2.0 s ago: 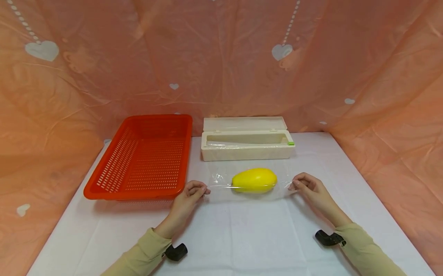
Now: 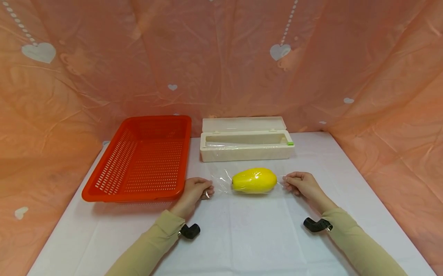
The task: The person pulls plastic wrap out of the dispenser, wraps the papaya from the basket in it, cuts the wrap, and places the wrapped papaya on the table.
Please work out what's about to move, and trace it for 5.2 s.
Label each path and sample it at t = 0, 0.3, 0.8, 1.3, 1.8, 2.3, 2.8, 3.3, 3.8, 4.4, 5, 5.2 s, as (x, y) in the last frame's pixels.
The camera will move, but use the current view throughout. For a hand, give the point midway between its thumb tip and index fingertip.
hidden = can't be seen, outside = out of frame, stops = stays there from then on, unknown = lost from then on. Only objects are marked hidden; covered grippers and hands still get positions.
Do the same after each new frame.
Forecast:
yellow papaya: (255, 181) (255, 181) (255, 181) (255, 181) (254, 181) (255, 180) (254, 180) (253, 180) (254, 180) (252, 178) (253, 173) (252, 172)
left hand: (209, 184) (210, 185) (210, 184) (210, 184) (208, 184) (203, 185) (223, 175) (236, 170) (238, 178) stops
right hand: (281, 179) (280, 179) (285, 177) (282, 169) (262, 171) (263, 171) (262, 172) (261, 171) (261, 171) (268, 172) (264, 170) (263, 170)

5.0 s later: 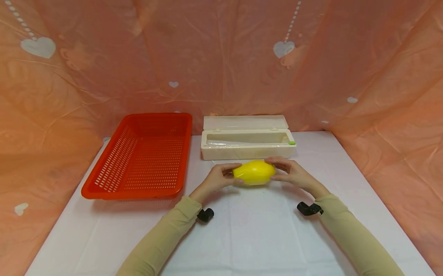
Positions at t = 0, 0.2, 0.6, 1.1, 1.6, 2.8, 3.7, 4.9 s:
yellow papaya: (254, 172) (253, 171) (253, 170) (251, 165) (250, 165) (250, 162) (251, 163) (256, 118)
clear plastic wrap sheet: (251, 170) (251, 169) (251, 167) (250, 163) (250, 162) (249, 160) (249, 161) (253, 128)
left hand: (240, 173) (239, 174) (238, 171) (232, 166) (230, 163) (229, 160) (230, 160) (231, 115)
right hand: (265, 170) (265, 169) (264, 167) (262, 162) (267, 162) (277, 156) (262, 160) (270, 115)

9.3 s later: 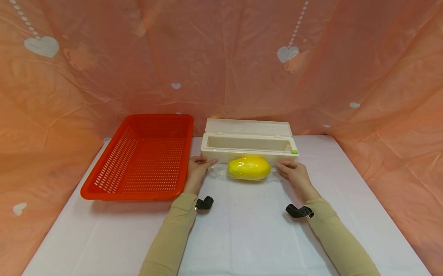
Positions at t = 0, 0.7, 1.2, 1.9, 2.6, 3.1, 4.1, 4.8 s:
right hand: (275, 164) (275, 163) (274, 162) (276, 167) (278, 162) (279, 159) (283, 160) (275, 168)

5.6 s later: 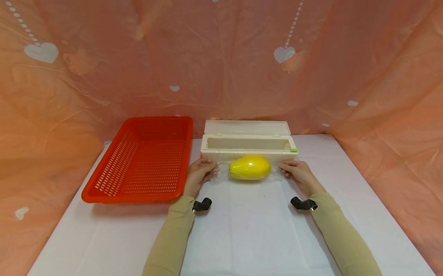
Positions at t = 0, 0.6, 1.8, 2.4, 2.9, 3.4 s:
left hand: (212, 163) (213, 165) (206, 161) (242, 152) (263, 138) (277, 134)
right hand: (276, 165) (277, 160) (279, 161) (287, 162) (289, 151) (285, 150)

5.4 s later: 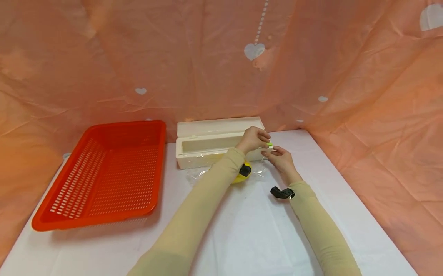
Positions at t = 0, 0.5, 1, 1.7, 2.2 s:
green sliding cutter: (270, 145) (269, 145) (267, 145) (255, 146) (240, 147)
left hand: (267, 142) (266, 143) (263, 144) (252, 145) (237, 146)

